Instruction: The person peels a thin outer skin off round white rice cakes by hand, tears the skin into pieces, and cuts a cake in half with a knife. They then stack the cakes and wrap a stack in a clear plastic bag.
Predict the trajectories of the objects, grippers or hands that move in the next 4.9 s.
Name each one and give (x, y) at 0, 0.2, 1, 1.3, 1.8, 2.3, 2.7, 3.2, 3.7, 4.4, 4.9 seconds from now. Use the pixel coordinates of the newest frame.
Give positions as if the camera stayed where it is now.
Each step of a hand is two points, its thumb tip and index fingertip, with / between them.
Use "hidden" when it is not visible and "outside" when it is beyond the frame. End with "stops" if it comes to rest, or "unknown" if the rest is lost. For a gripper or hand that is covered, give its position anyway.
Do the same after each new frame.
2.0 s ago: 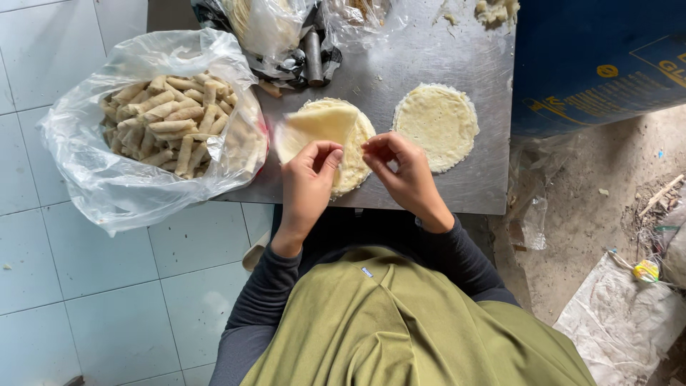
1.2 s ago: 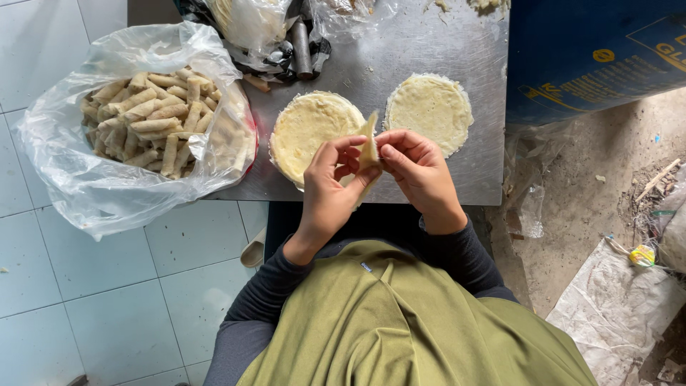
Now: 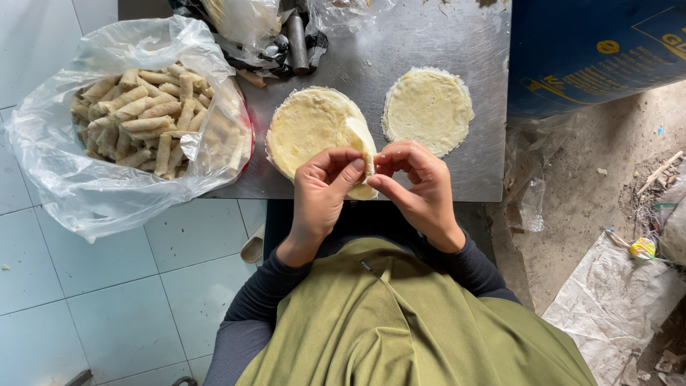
left hand: (360, 163)/(362, 154) (361, 165)/(363, 159) (357, 160)/(363, 154) (365, 168)/(368, 149) (353, 169)/(357, 153) (351, 171)/(356, 151) (372, 185)/(361, 148) (351, 173)/(362, 145) (358, 177)/(366, 146) (346, 155)/(356, 150) (352, 153)/(351, 145)
right hand: (372, 179)/(378, 160) (375, 173)/(378, 161) (377, 179)/(383, 161) (373, 185)/(382, 159) (383, 159)/(378, 153) (366, 177)/(377, 153) (372, 165)/(368, 155) (360, 172)/(374, 148) (389, 154)/(384, 142) (394, 146)/(391, 137) (389, 153)/(382, 150)

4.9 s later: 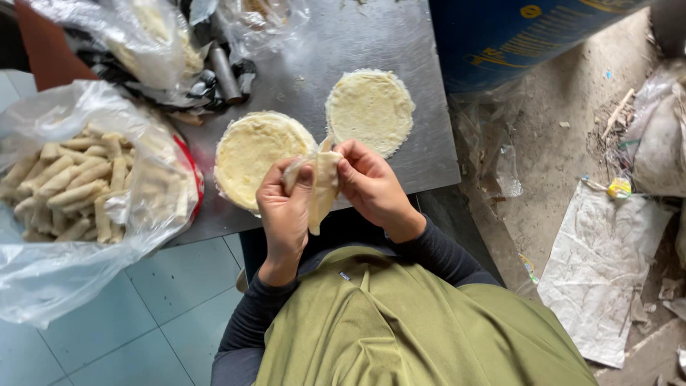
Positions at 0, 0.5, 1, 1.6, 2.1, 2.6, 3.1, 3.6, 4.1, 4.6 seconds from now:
thin round pale wrapper: (325, 180) (323, 174) (333, 168) (330, 161) (326, 165) (438, 118) (391, 108) (389, 102) (380, 118) (342, 105)
thin round pale wrapper: (316, 180) (314, 176) (309, 169) (300, 168) (305, 171) (172, 161) (262, 160) stops
left hand: (306, 169)/(305, 161) (313, 165)/(306, 160) (302, 154)/(302, 150) (315, 159)/(313, 152) (293, 162)/(294, 162) (225, 150)/(221, 151) (375, 100)/(380, 86) (365, 101)/(363, 91) (395, 151)/(393, 136) (368, 114)/(371, 103)
right hand: (341, 161)/(334, 160) (335, 166)/(336, 158) (323, 159)/(327, 138) (321, 172)/(329, 144) (337, 148)/(335, 151) (458, 80)/(444, 92) (419, 84)/(418, 80) (412, 81)/(407, 83) (373, 77)/(369, 83) (380, 131)/(394, 119)

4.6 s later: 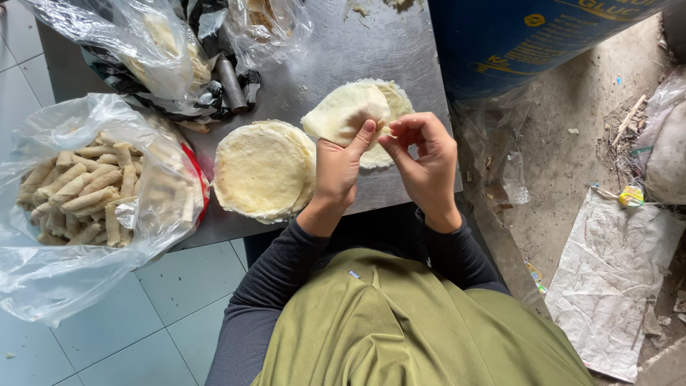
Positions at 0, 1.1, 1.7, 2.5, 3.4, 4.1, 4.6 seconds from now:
thin round pale wrapper: (345, 114) (357, 116) (411, 151) (375, 126) (368, 121) stops
thin round pale wrapper: (266, 169) (266, 169) (266, 169) (266, 169) (266, 169) (256, 183) (340, 181)
left hand: (370, 122)/(373, 112) (372, 127)/(378, 109) (380, 146)/(363, 65) (359, 103)/(357, 97) (330, 111)/(321, 99) (275, 183)/(255, 182) (344, 181)/(333, 156)
right hand: (381, 139)/(394, 128) (487, 90)/(506, 69) (419, 116)/(409, 103) (392, 104)/(393, 97) (377, 104)/(385, 91) (285, 171)/(280, 162) (358, 158)/(348, 158)

